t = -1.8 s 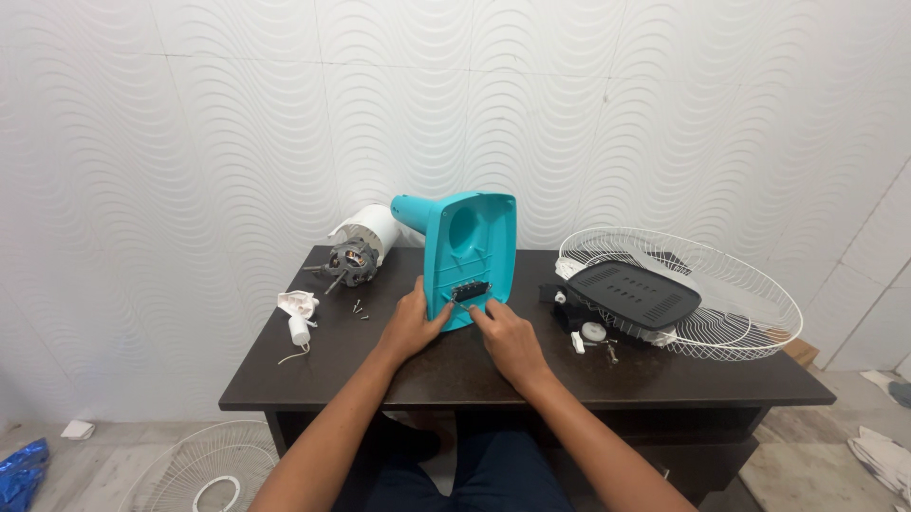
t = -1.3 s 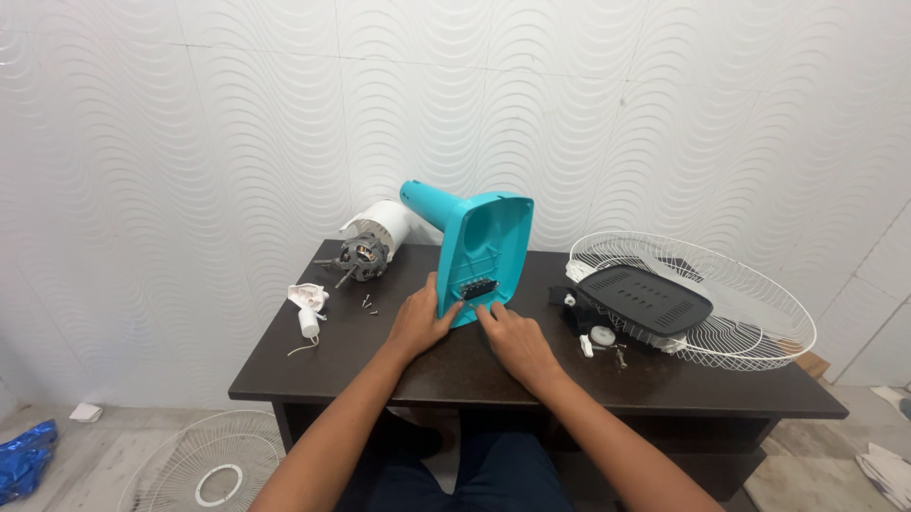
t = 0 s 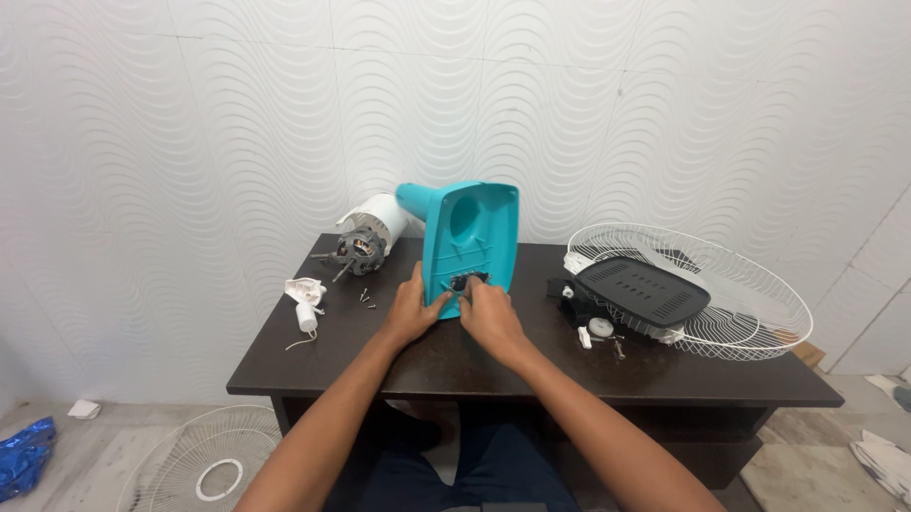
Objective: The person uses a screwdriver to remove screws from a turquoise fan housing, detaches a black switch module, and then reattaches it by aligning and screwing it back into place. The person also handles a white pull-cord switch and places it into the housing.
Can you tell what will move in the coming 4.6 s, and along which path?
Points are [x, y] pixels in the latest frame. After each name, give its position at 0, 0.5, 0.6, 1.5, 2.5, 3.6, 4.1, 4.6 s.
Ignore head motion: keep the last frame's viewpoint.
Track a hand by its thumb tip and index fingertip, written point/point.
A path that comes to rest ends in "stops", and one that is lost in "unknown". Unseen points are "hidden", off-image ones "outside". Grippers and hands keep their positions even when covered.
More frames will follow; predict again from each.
small screwdriver: [464, 293] [499, 301] [512, 297] [491, 295] [485, 298] [477, 312] stops
left hand: [450, 294]/[436, 268] [452, 298]/[442, 266] [452, 298]/[443, 269] [461, 304]/[459, 276] [453, 300]/[453, 280] [454, 290]/[446, 290] stops
right hand: [461, 299]/[469, 296] [495, 304]/[501, 303] [503, 295]/[514, 292] [488, 298]/[493, 282] [477, 304]/[492, 287] [474, 316]/[477, 292] stops

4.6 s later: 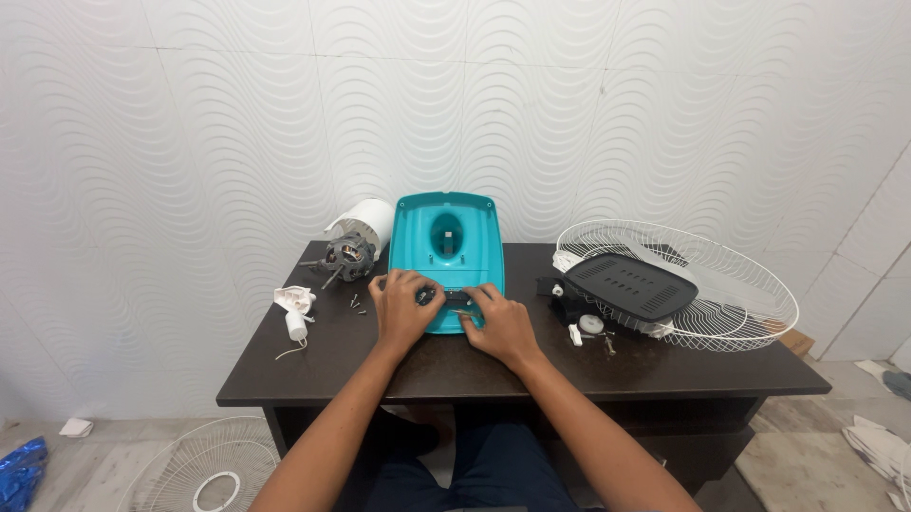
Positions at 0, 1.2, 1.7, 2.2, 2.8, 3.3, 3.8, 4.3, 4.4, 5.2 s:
turquoise fan housing: [447, 259] [473, 257] stops
small screwdriver: [465, 313] [489, 298] [490, 296] [489, 298] [487, 298] [489, 297] [480, 315] [490, 308] [492, 306] [509, 294]
white cylindrical switch with cord: [296, 326] [296, 326] [296, 326] [299, 321] hidden hidden [418, 315] [464, 308] [466, 309] [491, 289]
black switch module: [450, 299] [471, 292] stops
left hand: [442, 292]/[434, 293] [440, 283]/[433, 278] [397, 279]/[390, 274] [317, 329]/[295, 310] [319, 332]/[323, 319] [354, 331]/[353, 326] [418, 303]/[416, 297] [463, 294]/[465, 288] [463, 292]/[466, 288] [450, 286]/[428, 260]
right hand: [463, 317]/[465, 293] [491, 303]/[495, 284] [491, 303]/[493, 278] [491, 304]/[494, 281] [490, 303]/[493, 282] [492, 304]/[495, 282] [464, 308]/[473, 290] [470, 301]/[475, 288] [471, 299]/[475, 289] [497, 281]/[502, 269]

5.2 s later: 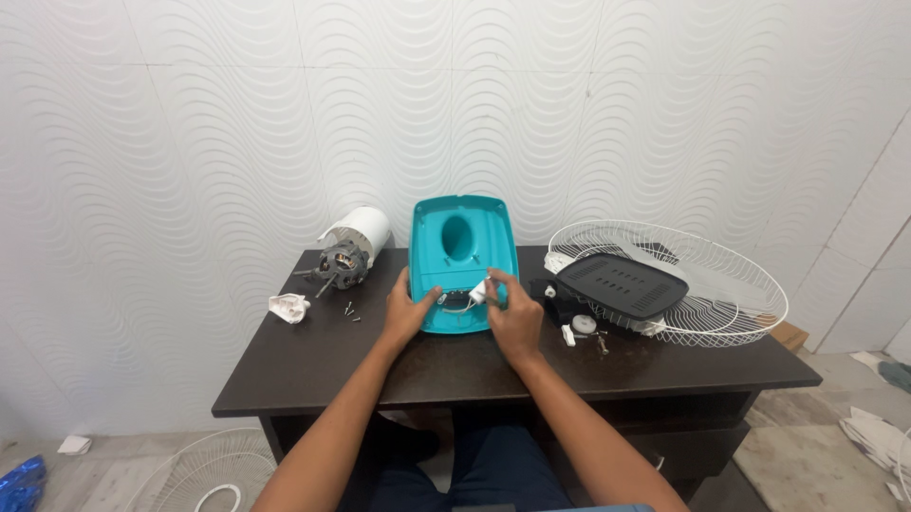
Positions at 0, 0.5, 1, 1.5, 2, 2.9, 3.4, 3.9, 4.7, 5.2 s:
small screwdriver: [498, 296] [505, 296] [500, 298] [500, 298] [495, 296] [505, 290] [515, 278] [499, 268] stops
white cylindrical switch with cord: [480, 292] [496, 286] [496, 288] [495, 288] [497, 288] [489, 288] [480, 277] [473, 271] stops
left hand: [441, 290]/[419, 264] [452, 300]/[428, 270] [455, 306]/[437, 274] [457, 306]/[440, 274] [460, 309]/[443, 276] [460, 309]/[442, 275] [452, 299]/[431, 275] stops
right hand: [486, 283]/[491, 271] [501, 279]/[506, 270] [496, 279]/[500, 274] [497, 281]/[501, 275] [501, 282]/[500, 273] [495, 278]/[500, 270] [508, 284]/[524, 273] [503, 284]/[500, 266] [505, 284]/[500, 266] [498, 280]/[503, 274]

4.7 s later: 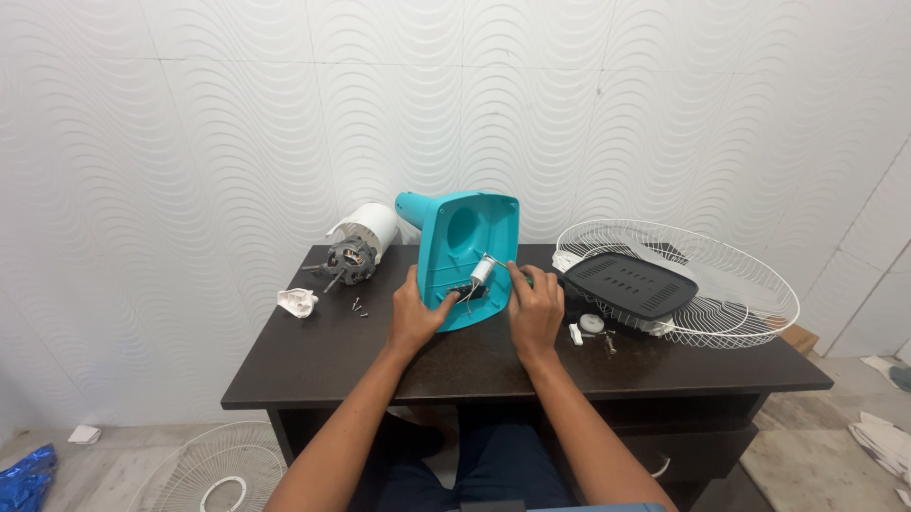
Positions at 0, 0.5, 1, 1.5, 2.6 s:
small screwdriver: [507, 266] [504, 268] [503, 271] [503, 270] [484, 273]
right hand: [513, 282]/[509, 263] [507, 278]/[512, 271] [507, 276]/[514, 269] [504, 280]/[513, 271] [491, 275]/[504, 281]

